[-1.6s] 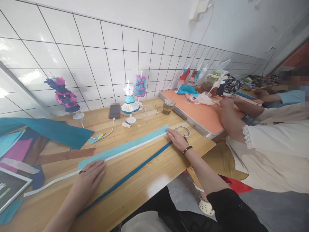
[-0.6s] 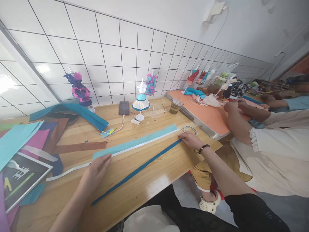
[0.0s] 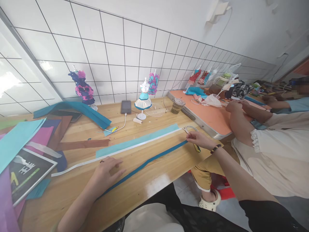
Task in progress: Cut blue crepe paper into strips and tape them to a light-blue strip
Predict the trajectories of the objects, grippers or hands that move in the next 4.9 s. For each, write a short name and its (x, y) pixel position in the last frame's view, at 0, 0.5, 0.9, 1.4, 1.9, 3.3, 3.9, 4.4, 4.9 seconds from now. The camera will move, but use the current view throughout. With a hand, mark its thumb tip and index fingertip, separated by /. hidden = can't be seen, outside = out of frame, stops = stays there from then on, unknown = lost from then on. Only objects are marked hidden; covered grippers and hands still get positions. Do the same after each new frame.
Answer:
narrow dark blue crepe paper strip: (151, 160) (160, 155) (158, 150) (153, 150) (151, 156) (151, 164) stops
white tape backing strip: (127, 150) (127, 150) (127, 150) (127, 150) (129, 150) (127, 152) (144, 144) (163, 137) (166, 139)
left hand: (123, 169)/(123, 163) (124, 173)/(124, 177) (122, 171)/(127, 172) (107, 163)/(111, 159) (101, 160)/(105, 156) (88, 157)/(86, 149) (92, 160)/(91, 151) (93, 159)/(92, 151) (97, 157)/(98, 151)
right hand: (187, 140)/(187, 140) (191, 137)/(190, 135) (132, 164)/(129, 160) (124, 162)/(131, 165) (126, 170)/(129, 175) (94, 162)/(93, 163) (139, 144)/(139, 144) (175, 132)/(175, 132) unknown

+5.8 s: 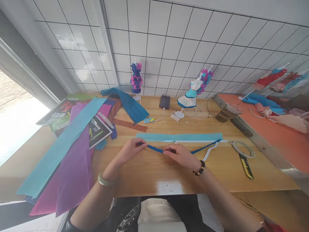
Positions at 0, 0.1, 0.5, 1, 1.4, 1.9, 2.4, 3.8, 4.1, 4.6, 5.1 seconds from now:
narrow dark blue crepe paper strip: (192, 152) (161, 146) (159, 139) (161, 141) (163, 143) (165, 142) stops
left hand: (148, 144)/(147, 148) (144, 141)/(143, 145) (137, 134)/(136, 139) (137, 137)/(135, 143) (137, 139)/(136, 143) (137, 139)/(136, 142) (137, 139)/(136, 143) (137, 139)/(136, 142) (137, 139)/(135, 142) (136, 139)/(135, 142) (134, 137)/(130, 138)
right hand: (165, 151)/(165, 155) (165, 147)/(165, 152) (162, 140)/(163, 144) (164, 140)/(166, 145) (165, 141)/(167, 146) (167, 139)/(169, 144) stops

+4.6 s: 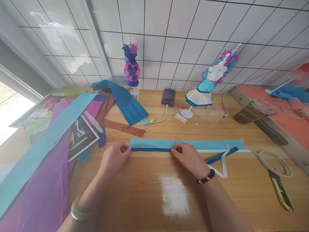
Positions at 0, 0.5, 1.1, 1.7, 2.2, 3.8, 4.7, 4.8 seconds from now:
narrow dark blue crepe paper strip: (169, 150) (170, 150) (169, 150) (170, 151) (176, 151) (189, 160) (180, 156) (182, 156)
white tape backing strip: (224, 159) (224, 159) (224, 159) (224, 159) (224, 159) (232, 159) (287, 178) (287, 178)
left hand: (130, 148)/(129, 152) (127, 146)/(123, 146) (128, 143)/(124, 143) (167, 157)/(169, 157) (170, 149)/(171, 147) (171, 151)/(173, 151) stops
right hand: (174, 149)/(176, 154) (174, 150)/(175, 154) (174, 150)/(176, 154) (175, 150)/(174, 153) (180, 146)/(179, 151) (238, 153)/(237, 145) (185, 158)/(186, 161) (186, 157)/(185, 155)

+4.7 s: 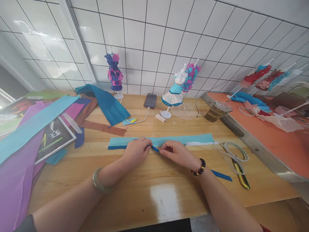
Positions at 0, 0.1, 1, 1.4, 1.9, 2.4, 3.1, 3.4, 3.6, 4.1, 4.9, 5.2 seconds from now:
narrow dark blue crepe paper strip: (156, 150) (158, 150) (155, 148) (159, 149) (165, 145) stops
left hand: (149, 146)/(151, 147) (149, 146)/(151, 147) (149, 146)/(151, 147) (149, 146)/(151, 147) (149, 145)/(153, 144) (149, 146)/(152, 144) (149, 146)/(152, 145) (150, 146)/(152, 145) (155, 151)/(156, 145) (157, 156)/(156, 147) stops
right hand: (160, 151)/(162, 154) (161, 149)/(161, 149) (156, 148)/(152, 142) (164, 149)/(164, 151) (180, 143)/(185, 149) (183, 142)/(183, 146) (183, 143)/(186, 147) (183, 144)/(186, 147) (183, 144)/(186, 146) (183, 139)/(185, 137) (174, 154)/(165, 145) (185, 151)/(180, 146)

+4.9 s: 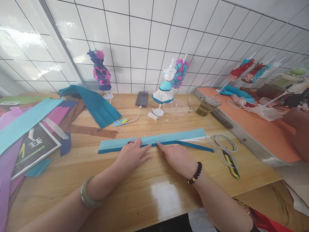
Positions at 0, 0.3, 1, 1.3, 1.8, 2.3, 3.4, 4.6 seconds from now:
narrow dark blue crepe paper strip: (157, 144) (158, 144) (159, 144) (158, 144) (162, 144) (153, 145) (151, 144) (150, 145)
white tape backing strip: (208, 137) (208, 137) (208, 137) (208, 137) (208, 137) (209, 138) (228, 138) (240, 155)
left hand: (151, 155)/(150, 146) (150, 155)/(150, 146) (151, 156)/(150, 146) (150, 155)/(149, 146) (152, 154)/(150, 146) (175, 142)/(175, 140) (175, 143)/(176, 142) (175, 143)/(177, 142)
right hand: (167, 152)/(159, 144) (178, 148)/(173, 144) (173, 143)/(176, 149) (173, 141)/(176, 148) (175, 132)/(172, 135) (189, 121)/(182, 122) (237, 135)/(235, 139) (209, 143)/(205, 143)

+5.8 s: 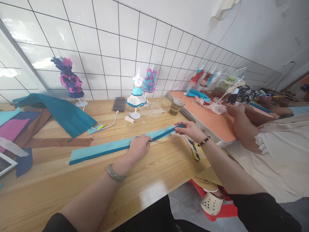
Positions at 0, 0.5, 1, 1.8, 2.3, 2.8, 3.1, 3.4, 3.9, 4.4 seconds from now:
white tape backing strip: (188, 140) (188, 140) (188, 140) (186, 131) (188, 136) (183, 142) stops
right hand: (174, 129)/(175, 126) (175, 127)/(176, 126) (176, 140)/(173, 127) (191, 130)/(189, 127) (198, 130)/(199, 130) (175, 134)/(172, 132) (178, 133)/(179, 135) (177, 131)/(181, 134) (176, 131)/(181, 134) (177, 132)/(178, 130)

